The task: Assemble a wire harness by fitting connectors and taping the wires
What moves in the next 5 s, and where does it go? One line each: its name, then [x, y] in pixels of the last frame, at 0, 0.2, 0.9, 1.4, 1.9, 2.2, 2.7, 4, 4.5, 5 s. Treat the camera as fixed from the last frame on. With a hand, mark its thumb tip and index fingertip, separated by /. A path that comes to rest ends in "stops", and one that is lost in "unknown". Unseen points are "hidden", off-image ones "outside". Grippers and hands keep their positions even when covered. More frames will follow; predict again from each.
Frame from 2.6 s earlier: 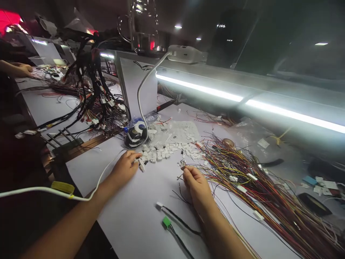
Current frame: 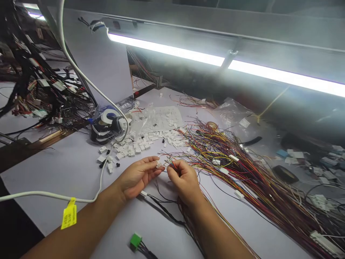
left hand: [158, 164]/[159, 160] [160, 165]/[161, 164] [164, 166]/[162, 166] [165, 165]/[165, 169] [164, 165]/[165, 165] [164, 163]/[164, 165] [164, 162]/[163, 165] [166, 163]/[165, 167] stops

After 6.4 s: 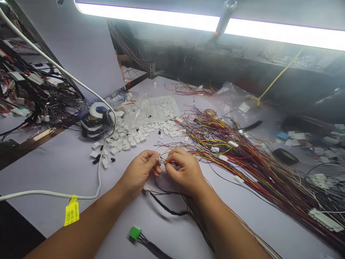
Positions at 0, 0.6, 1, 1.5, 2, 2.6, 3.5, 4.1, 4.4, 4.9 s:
left hand: [162, 154]/[160, 157] [162, 156]/[160, 159] [162, 157]/[164, 157] [161, 158]/[162, 161] [161, 155]/[161, 157] [161, 156]/[160, 157] [162, 161]/[166, 156] [157, 153]/[160, 153] [159, 153]/[163, 155] [160, 154]/[161, 155]
right hand: [168, 162]/[166, 166] [164, 161]/[163, 165] [172, 162]/[175, 171] [163, 162]/[166, 162] [167, 156]/[168, 161] [165, 158]/[165, 162] [168, 158]/[166, 162] [165, 159]/[164, 161] [167, 158]/[167, 160] [165, 161]/[163, 161]

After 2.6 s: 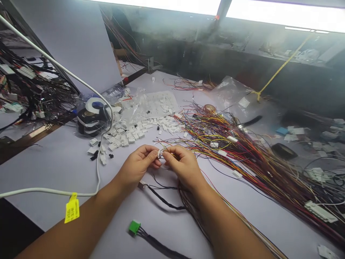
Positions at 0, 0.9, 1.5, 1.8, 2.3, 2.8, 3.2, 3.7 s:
small white connector housing: [160, 154] [164, 152] [155, 152] [156, 154] [157, 154] [155, 151] [149, 146] [156, 151]
wire harness with green plug: [185, 205] [184, 206] [184, 208] [184, 208] [183, 208] [184, 211] [185, 211] [183, 218]
left hand: [159, 151]/[159, 153] [161, 157]/[165, 152] [155, 148]/[159, 148] [157, 149]/[161, 151] [158, 150]/[160, 151] [154, 152]/[158, 147] [150, 147]/[155, 142] [156, 152]/[161, 154]
right hand: [163, 154]/[163, 157] [166, 153]/[165, 158] [163, 154]/[163, 157] [165, 153]/[165, 156] [164, 156]/[162, 157] [162, 156]/[156, 155] [170, 149]/[169, 138] [164, 156]/[159, 157]

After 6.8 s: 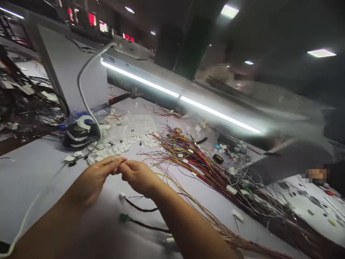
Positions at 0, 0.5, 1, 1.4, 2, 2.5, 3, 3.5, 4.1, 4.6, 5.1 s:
small white connector housing: hidden hidden hidden hidden [116, 166] [115, 163] [113, 163] [116, 163] [124, 160] [121, 172] [126, 163]
wire harness with green plug: [164, 212] [168, 213] [171, 214] [173, 215] [159, 203] [159, 215] [162, 207] [164, 216] [170, 236] [172, 229] [170, 227]
black tape roll: hidden hidden [237, 253] [141, 173] [135, 166] [121, 180] [126, 189] [148, 176] [133, 193] [156, 185] [147, 197]
right hand: [122, 168]/[118, 178] [166, 193]/[163, 179] outside [149, 179]/[143, 181] [133, 165]/[132, 164] [130, 185]/[120, 168] [140, 181]/[139, 166] [143, 189]/[143, 170] [144, 197]/[136, 180] [154, 189]/[155, 183] [148, 198]/[143, 190]

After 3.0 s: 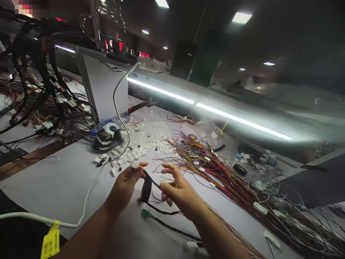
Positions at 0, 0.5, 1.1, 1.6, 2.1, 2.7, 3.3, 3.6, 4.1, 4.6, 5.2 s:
small white connector housing: [135, 165] [137, 164] [145, 162] [143, 173] [147, 165] [137, 167] [132, 174] [125, 177] [140, 167] [128, 174] [133, 169]
wire harness with green plug: [181, 214] [184, 224] [190, 247] [193, 239] [190, 238] [186, 235] [179, 225] [183, 225] [183, 228] [189, 231] [191, 229]
black tape roll: [146, 191] [166, 179] [153, 195] [174, 190] [165, 202] [159, 207] [167, 188] [170, 176] [158, 208] [183, 195] [185, 197]
left hand: [142, 168]/[146, 171] [146, 170]/[152, 167] [153, 167]/[155, 168] [151, 172]/[155, 171] [158, 170]/[157, 171] [156, 185]/[160, 184] [150, 181]/[147, 188] [148, 186]/[150, 186] [157, 183]/[160, 176] [154, 183]/[157, 179] [154, 179]/[158, 176]
right hand: [158, 184]/[157, 169] [162, 192]/[161, 174] [163, 201]/[156, 182] [172, 194]/[173, 188] [166, 203]/[161, 194] [162, 194]/[159, 186] [171, 198]/[180, 188] [174, 178]/[179, 171] [164, 191]/[162, 189] [176, 198]/[173, 191] [182, 198]/[178, 195]

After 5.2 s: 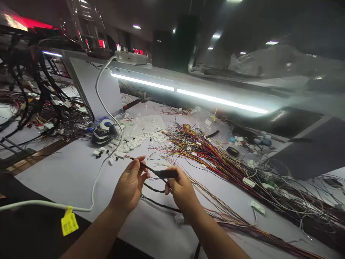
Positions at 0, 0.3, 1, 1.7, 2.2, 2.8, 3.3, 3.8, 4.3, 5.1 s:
small white connector housing: [120, 154] [134, 150] [149, 137] [157, 148] [195, 137] [133, 142] [136, 159] [110, 167] [114, 164] [117, 164]
wire harness with green plug: [174, 198] [182, 206] [193, 214] [200, 219] [202, 221] [197, 214] [197, 213] [195, 213] [195, 211] [199, 208]
black tape roll: [170, 174] [169, 175] [166, 185] [181, 189] [167, 190] [185, 179] [174, 182] [168, 187] [167, 185] [166, 193]
left hand: [140, 161]/[145, 159] [158, 170]/[164, 170] [167, 165]/[169, 169] [183, 183]/[189, 184] [181, 174]/[177, 181] [165, 178]/[164, 176] [161, 176]/[165, 176] [162, 184]/[166, 185] [161, 179]/[160, 180] [172, 198]/[174, 184]
right hand: [167, 175]/[164, 173] [165, 175]/[164, 173] [173, 186]/[173, 171] [174, 181]/[170, 179] [175, 192]/[177, 181] [185, 183]/[182, 173] [174, 186]/[171, 175] [168, 183]/[170, 176] [175, 188]/[174, 188] [175, 188]/[172, 192]

